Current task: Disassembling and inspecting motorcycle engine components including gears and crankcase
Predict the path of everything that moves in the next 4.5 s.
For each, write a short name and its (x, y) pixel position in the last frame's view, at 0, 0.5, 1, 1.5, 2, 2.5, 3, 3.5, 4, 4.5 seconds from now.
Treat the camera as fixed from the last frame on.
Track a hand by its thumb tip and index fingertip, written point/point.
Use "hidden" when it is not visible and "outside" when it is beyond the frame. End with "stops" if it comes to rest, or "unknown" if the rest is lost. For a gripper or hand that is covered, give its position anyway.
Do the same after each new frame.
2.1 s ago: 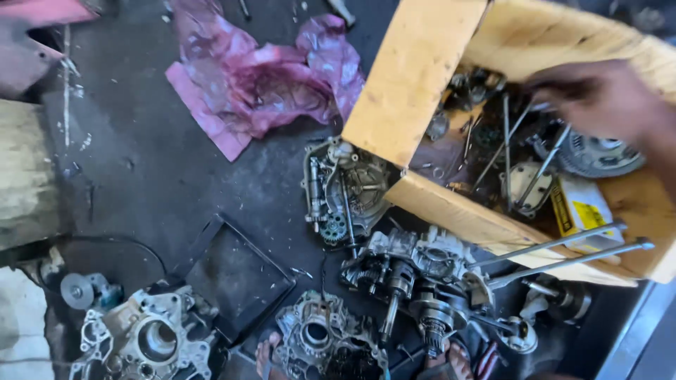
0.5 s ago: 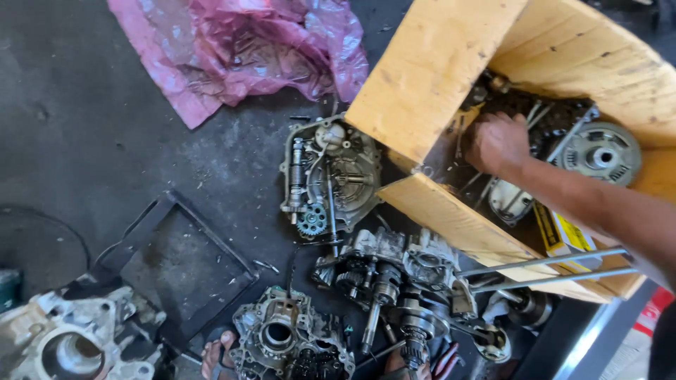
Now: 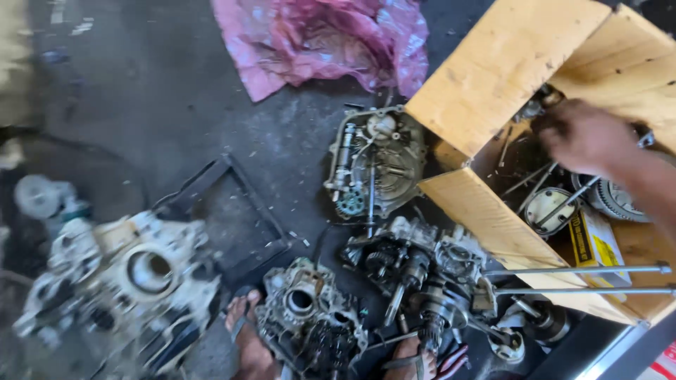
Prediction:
right hand: (543, 129)/(550, 119) outside outside unknown

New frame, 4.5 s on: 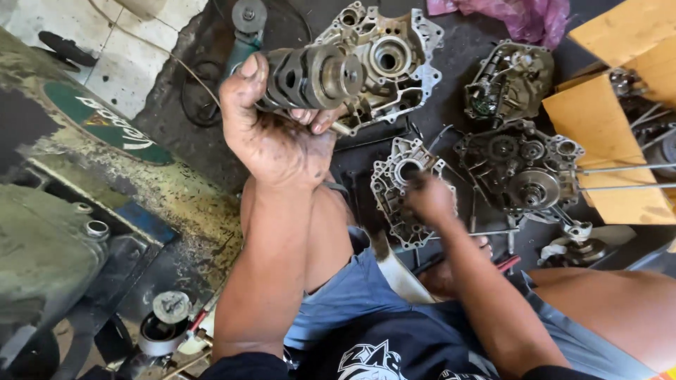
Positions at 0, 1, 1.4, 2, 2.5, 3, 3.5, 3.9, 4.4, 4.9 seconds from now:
grooved metal gear shift drum: (306, 77) (303, 86) (332, 78) (217, 128) (230, 70) (290, 75) (270, 76) (269, 67) stops
short steel shift fork rod: (336, 127) (334, 137) (353, 144) (295, 146) (290, 96) (326, 123) (319, 117) (314, 112) (308, 107) (308, 106)
left hand: (255, 72)/(274, 97) (262, 71)/(286, 101) (293, 71)/(310, 94) (201, 130)/(223, 112) (191, 49)/(199, 71) (263, 57)/(278, 84) (257, 54)/(272, 68) (257, 46)/(269, 66) (254, 42)/(263, 61) (253, 39)/(264, 61)
right hand: (409, 184)/(415, 176) (482, 167)/(486, 161) (353, 214)/(357, 211) (285, 163)/(302, 155) (323, 200)/(322, 179) (378, 230)/(378, 211) (372, 223)/(373, 205) (371, 225)/(371, 210) (368, 218)/(371, 203) (369, 219)/(372, 201)

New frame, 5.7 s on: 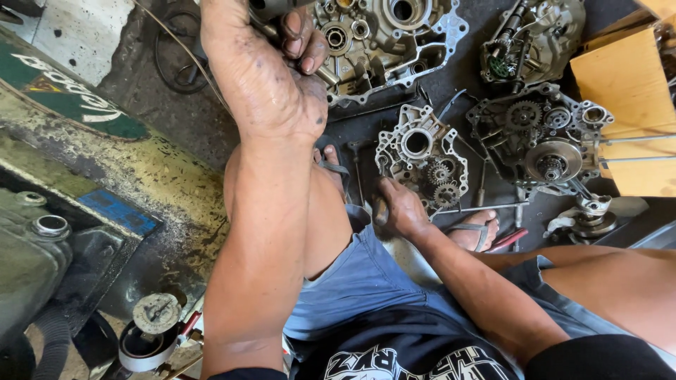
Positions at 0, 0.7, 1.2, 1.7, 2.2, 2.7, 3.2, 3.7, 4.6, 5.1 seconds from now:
grooved metal gear shift drum: (270, 8) outside outside outside outside outside (265, 1) outside outside outside
short steel shift fork rod: (322, 72) (308, 70) (308, 70) (311, 71) (313, 70) (315, 72) (316, 71) (314, 72) (310, 69) (307, 67)
left hand: outside/(264, 8) outside/(259, 9) outside/(259, 0) outside outside/(261, 10) outside outside outside/(259, 2) outside outside

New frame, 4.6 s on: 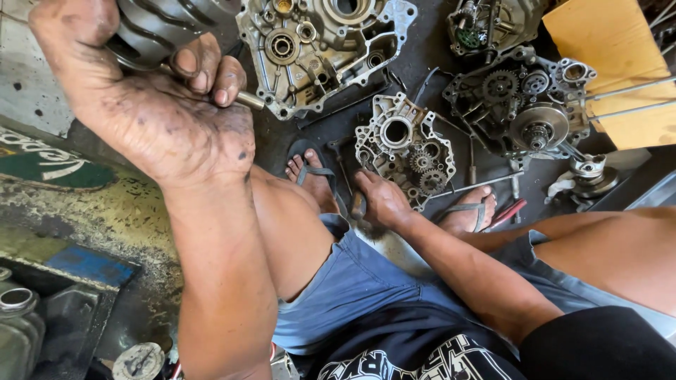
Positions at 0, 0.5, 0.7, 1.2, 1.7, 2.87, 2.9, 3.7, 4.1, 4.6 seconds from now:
grooved metal gear shift drum: (164, 26) (163, 21) (165, 17) outside (365, 140) (321, 140) stops
short steel shift fork rod: (241, 97) (237, 95) (240, 95) (211, 97) hidden (307, 140) stops
small crankcase half with transmission gears: (406, 151) (406, 151) (406, 151) (406, 151) (406, 151) (400, 154) (401, 155) (423, 152) (413, 159) (424, 157)
left hand: (85, 13)/(148, 51) (80, 12)/(145, 42) (85, 8)/(133, 35) (49, 6)/(108, 17) (391, 178)/(367, 166) (349, 131)/(344, 143) (349, 133)/(344, 143) (367, 124)/(370, 130) (360, 132)/(364, 136) (358, 131)/(362, 129)
right hand: (356, 203)/(357, 185) (352, 206)/(355, 185) (356, 212)/(350, 195) (418, 196)/(409, 164) (533, 171)/(533, 158) (436, 145)/(440, 152) (433, 147)/(439, 152) (463, 155)/(478, 154) (456, 157)/(470, 155) (440, 174)/(485, 146)

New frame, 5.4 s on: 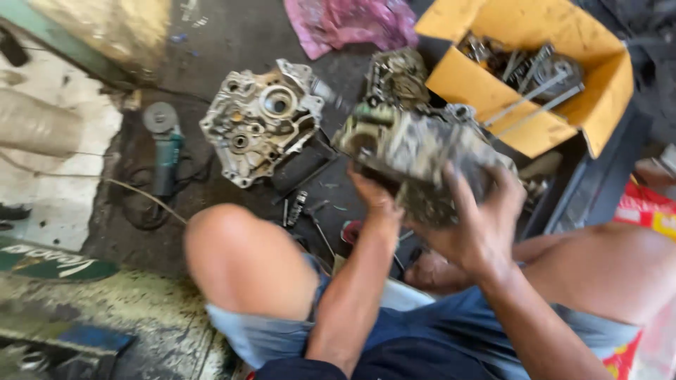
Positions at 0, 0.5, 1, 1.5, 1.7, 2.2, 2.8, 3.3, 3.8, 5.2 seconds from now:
grooved metal gear shift drum: (297, 208) (297, 208) (297, 208) (297, 208) (297, 208) (297, 208) (297, 208) (295, 198) (331, 176) (359, 108)
small crankcase half with transmission gears: (428, 160) (437, 185) (387, 198) (378, 206) (376, 203) (372, 204) (378, 203) stops
left hand: (346, 155)/(362, 153) (345, 143)/(366, 129) (333, 188)/(345, 204) (338, 218)/(339, 220) (340, 216)/(336, 219) (330, 204)/(320, 206) (397, 181)/(386, 173) (306, 211)/(292, 206) (341, 188)/(326, 180) (351, 94)/(356, 111)
right hand: (411, 219)/(449, 167) (413, 256)/(455, 254) (380, 244)/(421, 196) (386, 207)/(409, 187) (387, 202)/(411, 184) (408, 191)/(424, 189) (403, 191)/(401, 184) (411, 176)/(412, 172) (422, 189)/(420, 185) (408, 122)/(408, 122)

